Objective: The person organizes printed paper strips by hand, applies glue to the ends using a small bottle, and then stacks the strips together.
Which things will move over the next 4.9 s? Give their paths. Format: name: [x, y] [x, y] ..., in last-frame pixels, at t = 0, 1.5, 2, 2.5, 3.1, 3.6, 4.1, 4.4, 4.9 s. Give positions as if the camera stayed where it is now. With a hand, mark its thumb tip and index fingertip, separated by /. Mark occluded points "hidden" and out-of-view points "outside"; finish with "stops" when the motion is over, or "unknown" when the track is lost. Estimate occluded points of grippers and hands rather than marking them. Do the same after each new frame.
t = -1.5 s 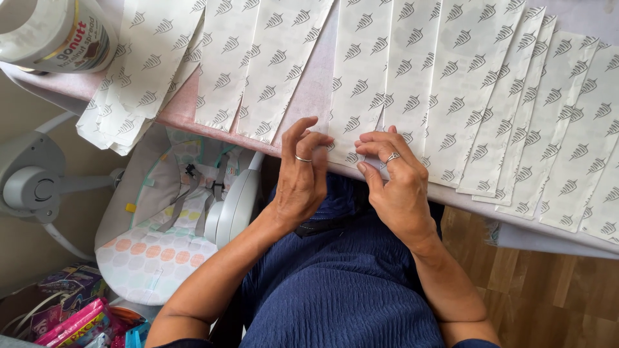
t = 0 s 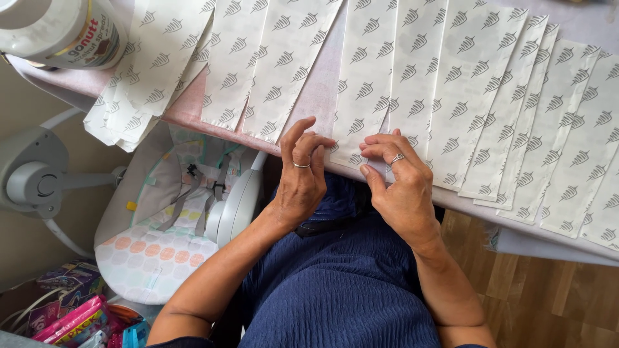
printed white paper strip: [365, 77] [368, 90] stops
printed white paper strip: [289, 58] [338, 64] [337, 67] [335, 66] stops
left hand: [321, 147]/[323, 141] [298, 159]/[297, 112] [292, 156]/[296, 143] [290, 151]/[287, 154] [288, 148]/[281, 128] [283, 137]/[269, 131] [310, 148]/[281, 129] [281, 139]/[271, 133] [270, 108]/[249, 79]
right hand: [361, 162]/[362, 153] [338, 164]/[336, 149] [312, 164]/[316, 154] [316, 156]/[320, 159] [308, 150]/[319, 150] [317, 151]/[323, 150] [314, 148]/[321, 145] [312, 144]/[318, 144] [315, 151]/[300, 132]

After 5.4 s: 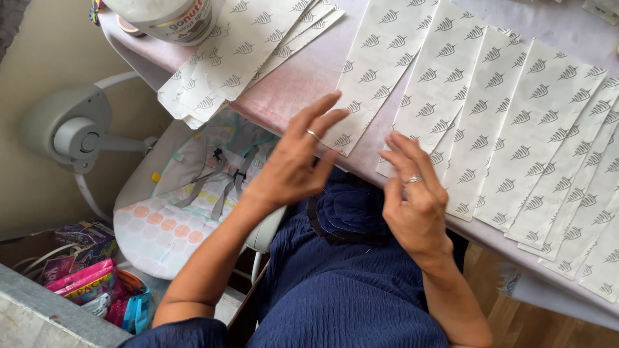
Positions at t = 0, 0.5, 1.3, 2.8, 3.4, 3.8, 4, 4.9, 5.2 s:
left hand: [339, 152]/[348, 110] [320, 149]/[326, 138] [326, 143]/[317, 142] [330, 136]/[311, 122] [315, 129]/[314, 127] [364, 211]/[364, 200] [360, 218]/[364, 198] [349, 208]/[347, 204] [352, 208]/[344, 204]
right hand: [400, 166]/[381, 149] [338, 160]/[344, 153] [344, 150]/[352, 159] [345, 154]/[349, 149] [349, 156]/[351, 147] [379, 216]/[375, 204] [372, 210]/[369, 196] [376, 210]/[379, 208] [381, 210]/[382, 207]

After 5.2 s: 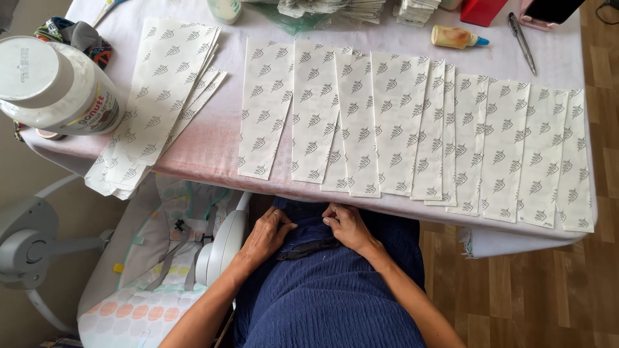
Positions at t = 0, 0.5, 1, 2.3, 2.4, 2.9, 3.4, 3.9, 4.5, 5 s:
printed white paper strip: [315, 110] [315, 110] [315, 110] [319, 114] [328, 115] hidden hidden hidden hidden hidden
printed white paper strip: [266, 107] [266, 107] [266, 107] [285, 105] [299, 107] hidden hidden hidden hidden hidden
bunch of printed paper strips: [440, 133] [440, 133] [440, 133] [397, 128] [388, 127] [377, 126] [378, 123] [377, 114] [331, 108] [334, 107]
left hand: [296, 226]/[289, 225] [298, 235]/[287, 226] [285, 230]/[277, 233] [330, 135]/[297, 94] [353, 137]/[313, 100] [386, 127]/[343, 101] [384, 137]/[353, 117] [379, 136]/[349, 115] [339, 130]/[320, 120] [342, 132]/[324, 118]
right hand: [324, 219]/[323, 217] [321, 227]/[332, 222] [336, 221]/[336, 222] [472, 152]/[503, 137] [434, 154]/[470, 137] [400, 135]/[426, 124] [403, 131]/[426, 114] [374, 142]/[386, 123] [400, 126]/[392, 126] [400, 130]/[406, 134]

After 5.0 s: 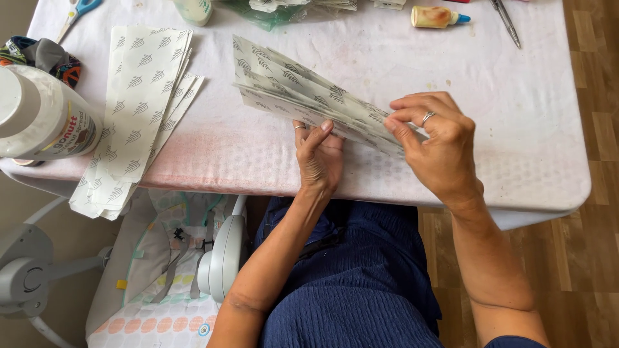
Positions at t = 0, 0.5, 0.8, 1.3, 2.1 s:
bunch of printed paper strips: [319, 100] [328, 108] [342, 109] [357, 141] [357, 143]
left hand: [328, 125]/[309, 112] [332, 129]/[310, 114] [321, 139]/[304, 117] [319, 150]/[284, 101] [327, 142]/[303, 106]
right hand: [385, 118]/[391, 122] [393, 171]/[450, 107] [407, 144]/[431, 130] [458, 135]/[465, 130] [485, 144]/[479, 143]

